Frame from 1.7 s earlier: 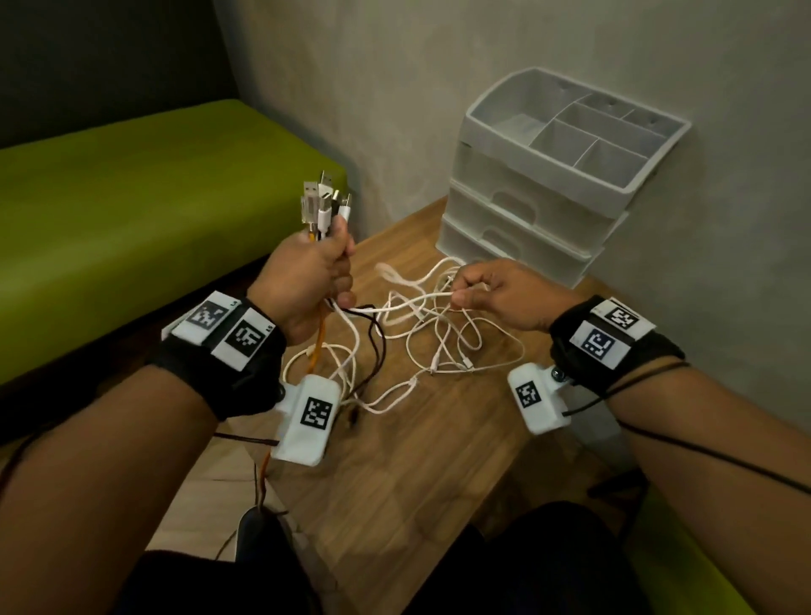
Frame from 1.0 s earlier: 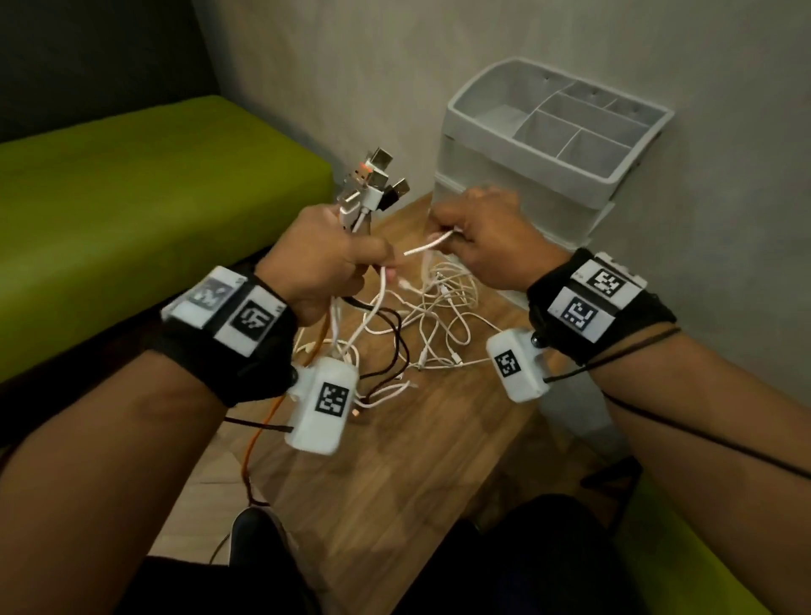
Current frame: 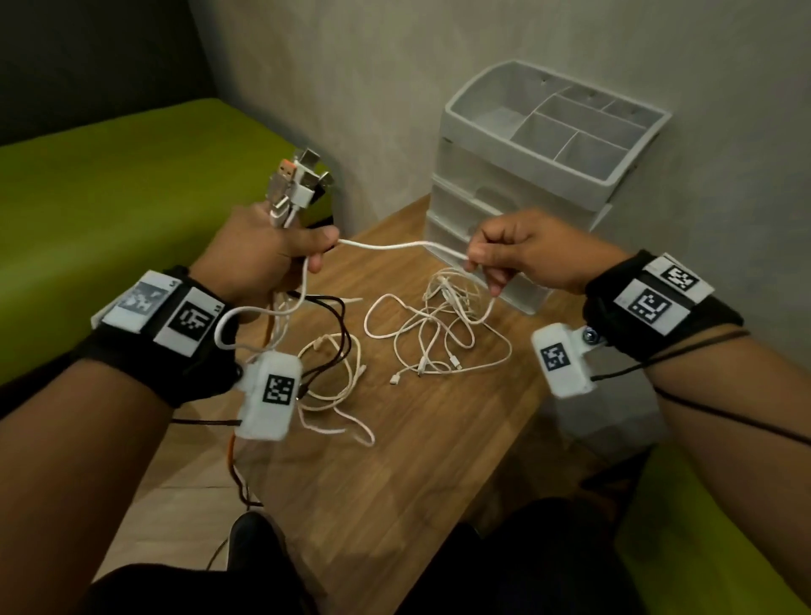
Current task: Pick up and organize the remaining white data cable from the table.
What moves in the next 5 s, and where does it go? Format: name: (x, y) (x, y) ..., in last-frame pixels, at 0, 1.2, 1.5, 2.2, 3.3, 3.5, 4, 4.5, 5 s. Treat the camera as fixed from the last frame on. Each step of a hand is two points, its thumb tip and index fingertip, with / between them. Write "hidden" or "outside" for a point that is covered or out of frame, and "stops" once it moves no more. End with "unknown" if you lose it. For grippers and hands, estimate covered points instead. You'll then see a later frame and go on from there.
bundle of data cables: (285, 254) (338, 330) (330, 317) (359, 299) (348, 290) (341, 274) (319, 265) (353, 274) (315, 302)
white data cable: (440, 323) (432, 320) (426, 328) (441, 313) (442, 325) (440, 323) (427, 325) (427, 320) (443, 294)
left hand: (338, 233)/(304, 240) (392, 307)/(360, 339) (370, 299)/(350, 307) (389, 242)/(408, 278) (382, 248)/(363, 265) (364, 216)/(346, 262) (327, 186)/(327, 250) (405, 235)/(394, 254) (363, 307)/(361, 284)
right hand: (469, 257)/(470, 271) (439, 266)/(441, 246) (432, 308)/(427, 284) (439, 245)/(436, 239) (470, 260)/(466, 274) (481, 247)/(485, 258) (407, 297)/(423, 305) (394, 247)/(398, 248) (447, 251)/(452, 252)

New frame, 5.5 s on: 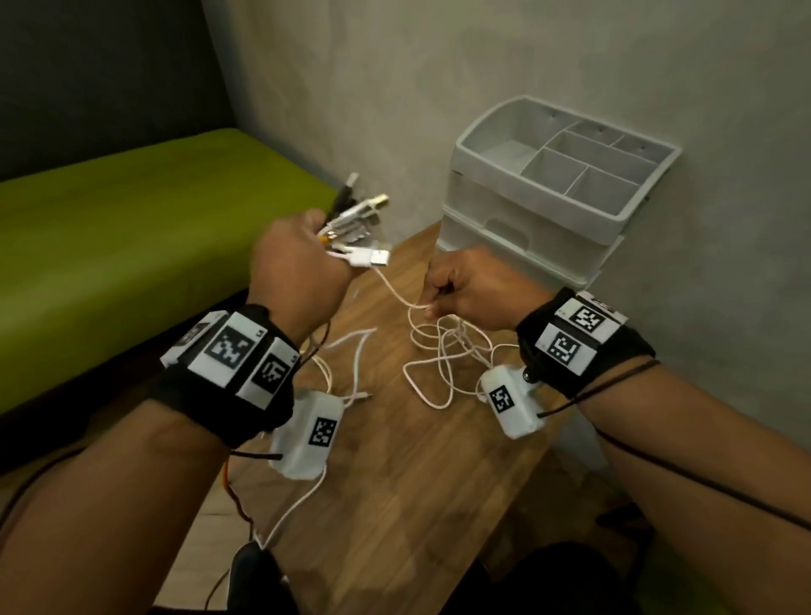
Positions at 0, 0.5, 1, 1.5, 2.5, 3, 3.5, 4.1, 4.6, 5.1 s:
bundle of data cables: (323, 279) (356, 292) (335, 322) (336, 287) (336, 283) (311, 293) (288, 286) (319, 359) (323, 350) (332, 341)
white data cable: (444, 353) (424, 365) (435, 321) (429, 324) (422, 334) (458, 299) (451, 315) (452, 319) (428, 307) (426, 309)
left hand: (379, 245)/(349, 242) (371, 287)/(383, 287) (371, 310)/(368, 307) (378, 284)/(363, 260) (379, 263)/(376, 264) (360, 286)/(347, 287) (331, 255)/(325, 260) (385, 342)/(326, 398) (373, 322)/(351, 346) (373, 301)/(383, 319)
right hand: (423, 316)/(427, 308) (402, 281)/(404, 278) (424, 288)/(431, 283) (445, 286)/(455, 285) (427, 278)/(435, 278) (484, 226)/(481, 232) (458, 258)/(456, 265) (501, 309)/(492, 307) (419, 304)/(414, 298) (416, 293)/(415, 299)

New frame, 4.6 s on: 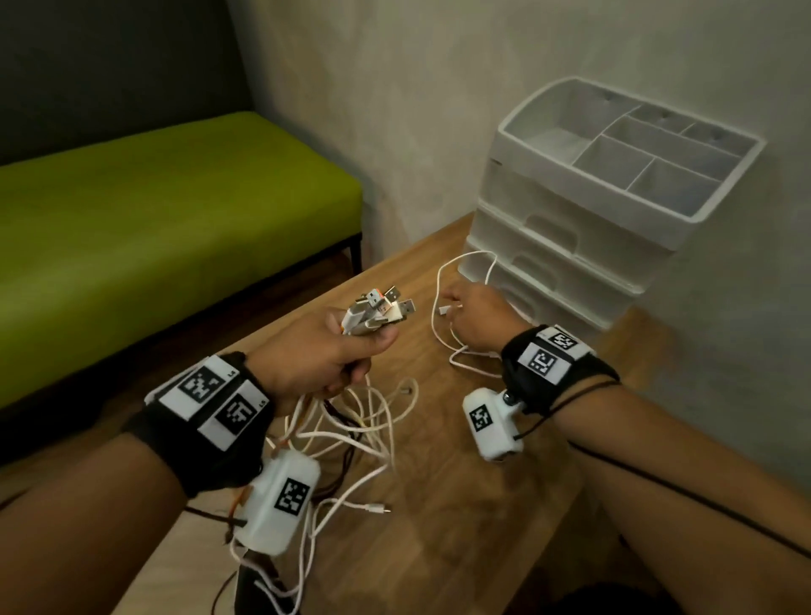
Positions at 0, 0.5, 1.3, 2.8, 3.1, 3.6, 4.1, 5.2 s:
bundle of data cables: (345, 361) (354, 350) (380, 320) (326, 285) (387, 325) (339, 300) (319, 270) (395, 311)
white data cable: (456, 311) (454, 313) (462, 361) (468, 356) (453, 384) (480, 353) (469, 335) (462, 348)
left hand: (402, 331)/(375, 357) (402, 306)/(412, 326) (419, 255)/(427, 291) (392, 234)/(367, 267) (442, 323)/(428, 320) (376, 306)/(367, 289) (360, 261)/(355, 229) (424, 315)/(430, 305)
right hand: (447, 307)/(441, 300) (445, 296)/(442, 301) (452, 272)/(463, 262) (447, 322)/(444, 329) (426, 313)/(435, 311) (454, 316)/(474, 331) (468, 342)/(470, 337) (450, 305)/(453, 314)

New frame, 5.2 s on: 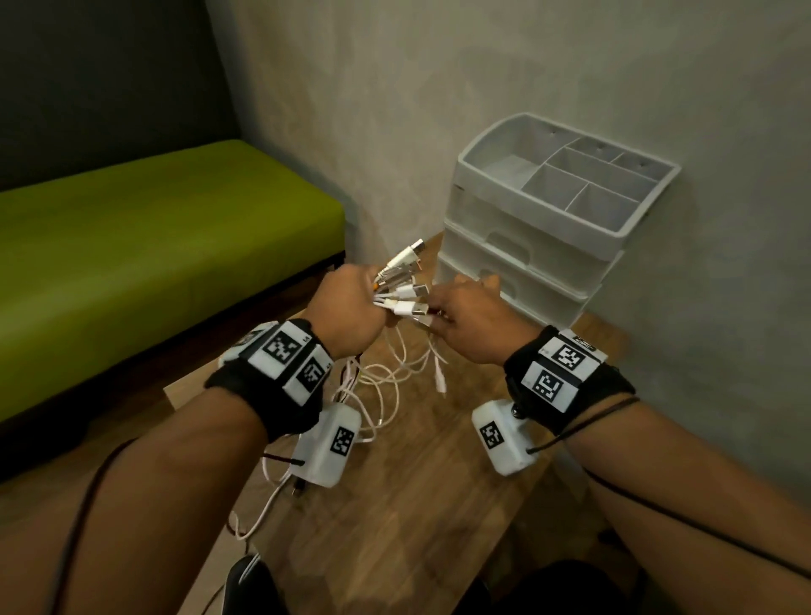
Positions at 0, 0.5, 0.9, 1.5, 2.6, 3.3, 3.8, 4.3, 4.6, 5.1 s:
bundle of data cables: (367, 317) (326, 306) (330, 311) (266, 283) (313, 333) (328, 315) (330, 316) (341, 323) (331, 317) (335, 317)
white data cable: (428, 349) (416, 343) (431, 349) (409, 346) (429, 336) (415, 314) (424, 312) (419, 317) (411, 289) (389, 335)
left hand: (393, 320)/(398, 311) (342, 283)/(335, 275) (365, 302)/(356, 287) (307, 265)/(313, 260) (361, 296)/(355, 329) (364, 269)/(365, 301) (368, 271)/(368, 302) (382, 278)/(383, 311) (362, 264)/(375, 300) (364, 274)/(364, 298)
right hand: (417, 312)/(421, 320) (418, 350)/(425, 334) (415, 284)/(410, 266) (450, 402)/(434, 395) (420, 380)/(414, 334) (452, 281)/(443, 282) (460, 273)/(456, 278) (450, 284)/(442, 282) (436, 276)/(423, 270) (387, 296)/(404, 284)

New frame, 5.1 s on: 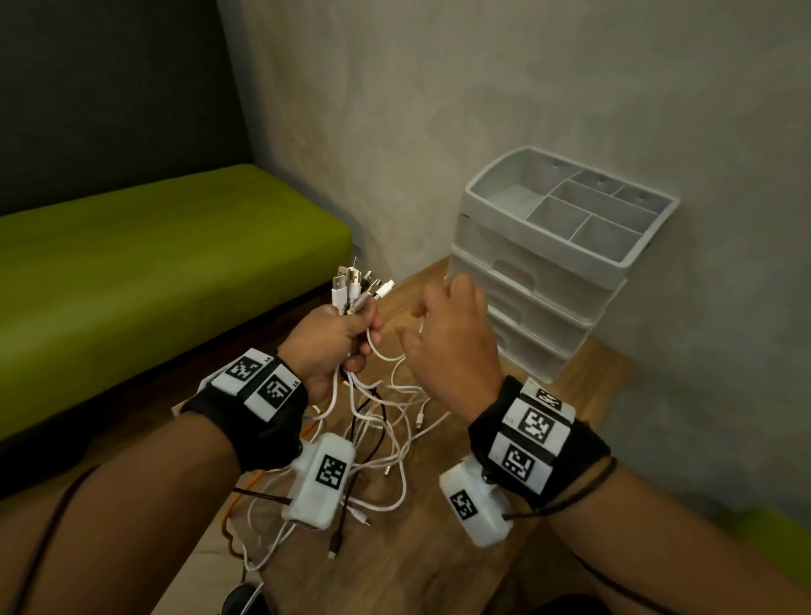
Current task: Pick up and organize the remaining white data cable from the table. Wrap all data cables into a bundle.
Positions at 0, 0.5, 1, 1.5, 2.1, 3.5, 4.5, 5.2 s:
bundle of data cables: (347, 342) (307, 320) (356, 337) (303, 335) (340, 319) (384, 326) (424, 293) (428, 311)
white data cable: (399, 361) (423, 339) (420, 322) (445, 274) hidden hidden hidden hidden
left hand: (376, 301)/(376, 324) (330, 260)/(325, 285) (414, 354)/(395, 339) (332, 316)/(318, 320) (382, 229)/(355, 283) (368, 217)/(349, 249) (302, 179)/(307, 238) (405, 190)/(400, 252)
right hand: (398, 323)/(415, 311) (446, 331)/(454, 352) (423, 315)/(442, 322) (498, 312)/(521, 330) (462, 559)/(497, 540) (441, 389)/(459, 395) (646, 312)/(642, 312) (458, 352)/(462, 351)

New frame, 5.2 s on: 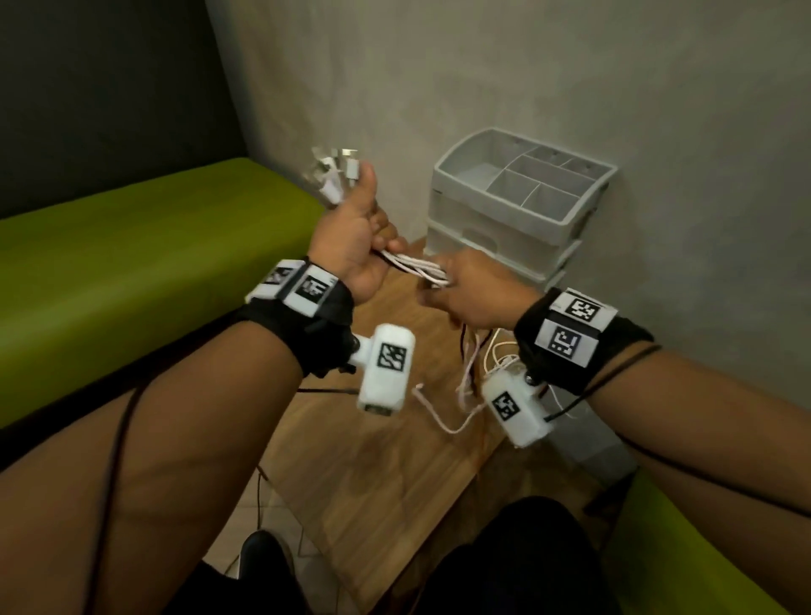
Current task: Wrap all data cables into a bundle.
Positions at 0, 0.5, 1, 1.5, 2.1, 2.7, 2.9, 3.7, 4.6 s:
bundle of data cables: (393, 260) (395, 306) (372, 261) (355, 279) (406, 314) (357, 295) (365, 334) (364, 326) (325, 336)
left hand: (368, 163)/(366, 211) (402, 234)/(376, 261) (297, 154)/(303, 204) (252, 172)/(251, 219) (447, 280)/(444, 266) (278, 193)/(271, 210) (363, 247)/(350, 242) (375, 320)/(363, 306) (323, 315)/(315, 304)
right hand: (420, 295)/(424, 294) (426, 293)/(432, 221) (431, 321)/(442, 321) (475, 330)/(491, 335) (446, 309)/(449, 311) (516, 350)/(536, 347) (491, 334)/(498, 328) (493, 344)/(494, 343) (584, 301)/(567, 300)

